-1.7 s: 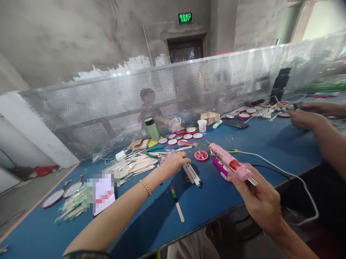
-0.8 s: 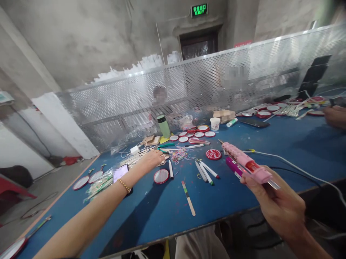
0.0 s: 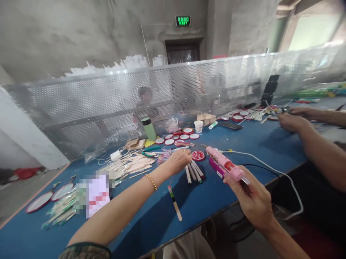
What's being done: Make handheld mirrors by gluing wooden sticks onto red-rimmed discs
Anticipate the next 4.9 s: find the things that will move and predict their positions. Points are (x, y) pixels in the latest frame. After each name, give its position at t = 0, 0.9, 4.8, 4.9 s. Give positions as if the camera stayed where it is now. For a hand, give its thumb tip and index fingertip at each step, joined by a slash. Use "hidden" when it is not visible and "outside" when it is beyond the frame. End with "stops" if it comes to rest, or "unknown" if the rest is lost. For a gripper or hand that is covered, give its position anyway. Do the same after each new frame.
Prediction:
pink glue gun: (225, 164) (204, 184) hidden (193, 202)
left hand: (189, 160)/(189, 160) (175, 213)/(177, 206) (179, 239)/(180, 219) (179, 238)/(180, 219)
right hand: (227, 176)/(224, 176) (209, 193)/(205, 182) unknown

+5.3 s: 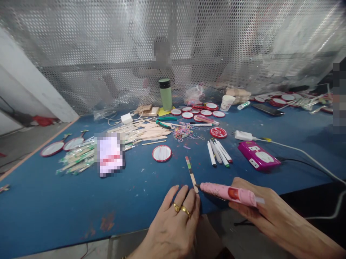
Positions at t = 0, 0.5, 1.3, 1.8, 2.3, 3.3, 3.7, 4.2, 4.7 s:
pink glue gun: (230, 193) (246, 188) (328, 152) (224, 137) (215, 136) (221, 142) stops
red-rimmed disc: (162, 153) (162, 153) (162, 153) (162, 153) (162, 153) (162, 159) (196, 195) (202, 196) (197, 188)
bunch of white markers: (221, 152) (221, 152) (227, 160) (205, 142) (199, 146) stops
left hand: (198, 216)/(201, 197) (198, 216)/(201, 200) (226, 160)/(236, 160) (201, 156)/(209, 159) (159, 136)/(170, 135) (161, 171)/(162, 157) (188, 211)/(192, 180) (196, 209)/(198, 178) (193, 204)/(193, 173)
right hand: (228, 196)/(241, 210) (241, 196)/(240, 202) (305, 166)/(285, 164) (232, 146)/(228, 149) (226, 141)/(223, 141) (195, 166)/(191, 155) (197, 219)/(192, 182) (207, 214)/(197, 179) (204, 202)/(194, 171)

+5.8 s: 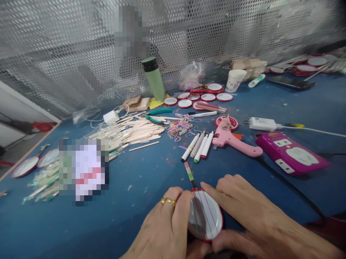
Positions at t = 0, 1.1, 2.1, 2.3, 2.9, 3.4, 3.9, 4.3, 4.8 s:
red-rimmed disc: (204, 215) (206, 216) (207, 223) stops
left hand: (203, 238)/(194, 197) (208, 236)/(203, 201) (209, 242)/(206, 194) (209, 241)/(206, 194) (210, 243)/(206, 194) (211, 248)/(210, 197) (210, 249)/(209, 197) (213, 253)/(207, 192) (216, 254)/(209, 191)
right hand: (214, 241)/(200, 193) (217, 244)/(204, 194) (210, 246)/(200, 201) (211, 246)/(201, 200) (212, 244)/(200, 198) (211, 245)/(201, 201) (212, 245)/(199, 197) (211, 244)/(198, 193) (212, 242)/(199, 191)

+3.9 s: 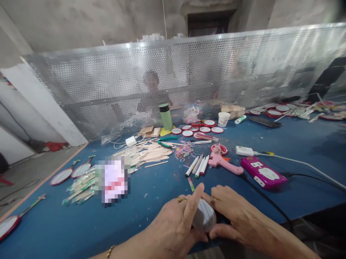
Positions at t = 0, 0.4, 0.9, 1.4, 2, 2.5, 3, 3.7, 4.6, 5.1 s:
red-rimmed disc: (204, 215) (204, 215) (205, 214) (205, 214) (205, 214) (204, 214) (203, 214) (203, 214) (192, 214) (192, 214)
left hand: (208, 236)/(202, 186) (209, 237)/(201, 184) (210, 235)/(203, 183) (210, 235)/(203, 183) (211, 234)/(203, 184) (211, 239)/(201, 182) (211, 241)/(200, 181) (208, 246)/(201, 182) (177, 176)/(172, 162) (173, 183)/(178, 185)
right hand: (209, 236)/(199, 201) (209, 235)/(198, 198) (209, 234)/(199, 196) (210, 233)/(199, 196) (208, 231)/(199, 199) (208, 234)/(200, 200) (209, 235)/(202, 203) (209, 233)/(201, 198) (200, 236)/(193, 196) (199, 230)/(194, 194)

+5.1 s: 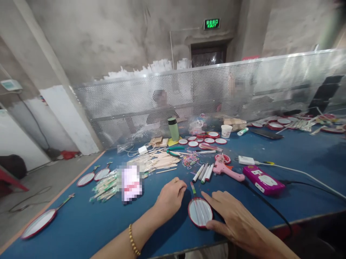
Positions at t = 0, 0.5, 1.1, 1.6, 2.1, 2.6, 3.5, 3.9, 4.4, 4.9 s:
green-handled pliers: (175, 150) (175, 150) (169, 151) (175, 148) (176, 160) (184, 156) (180, 167) stops
thin plain wooden stick: (167, 170) (167, 170) (167, 170) (172, 170) (176, 165) (186, 174) (167, 165) stops
left hand: (183, 186)/(187, 188) (159, 171)/(161, 172) (161, 177)/(165, 177) (162, 175)/(166, 175) (171, 168)/(174, 173) (183, 180)/(186, 187) (161, 164)/(164, 161) (162, 166)/(165, 160) (162, 167)/(167, 160) (164, 168)/(167, 161)
right hand: (207, 224)/(202, 195) (234, 160)/(226, 165) (171, 150)/(172, 150) (171, 147)/(172, 145) (178, 153)/(185, 158) (186, 159)/(182, 168) (179, 173)/(184, 176) (180, 173)/(185, 176) (179, 175)/(182, 176) (180, 174)/(185, 177)

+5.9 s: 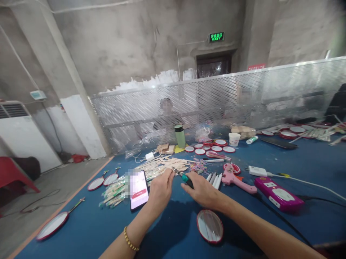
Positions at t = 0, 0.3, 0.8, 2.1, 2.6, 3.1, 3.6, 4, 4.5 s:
green-handled pliers: (184, 177) (178, 175) (179, 175) (181, 175) (179, 176) (176, 177) (179, 168) (194, 164) (206, 159)
left hand: (172, 173)/(174, 179) (167, 170)/(170, 177) (169, 172)/(172, 178) (172, 178)/(175, 179) (168, 179)/(172, 180) (171, 181)/(174, 182) (173, 181)/(176, 181) (163, 178)/(166, 179) (154, 155)/(157, 157)
right hand: (182, 184)/(182, 180) (177, 181)/(180, 182) (179, 183)/(184, 188) (186, 185)/(187, 189) (184, 186)/(184, 189) (184, 187)/(184, 188) (184, 178)/(183, 180) (191, 171)/(191, 173) (200, 165)/(198, 165)

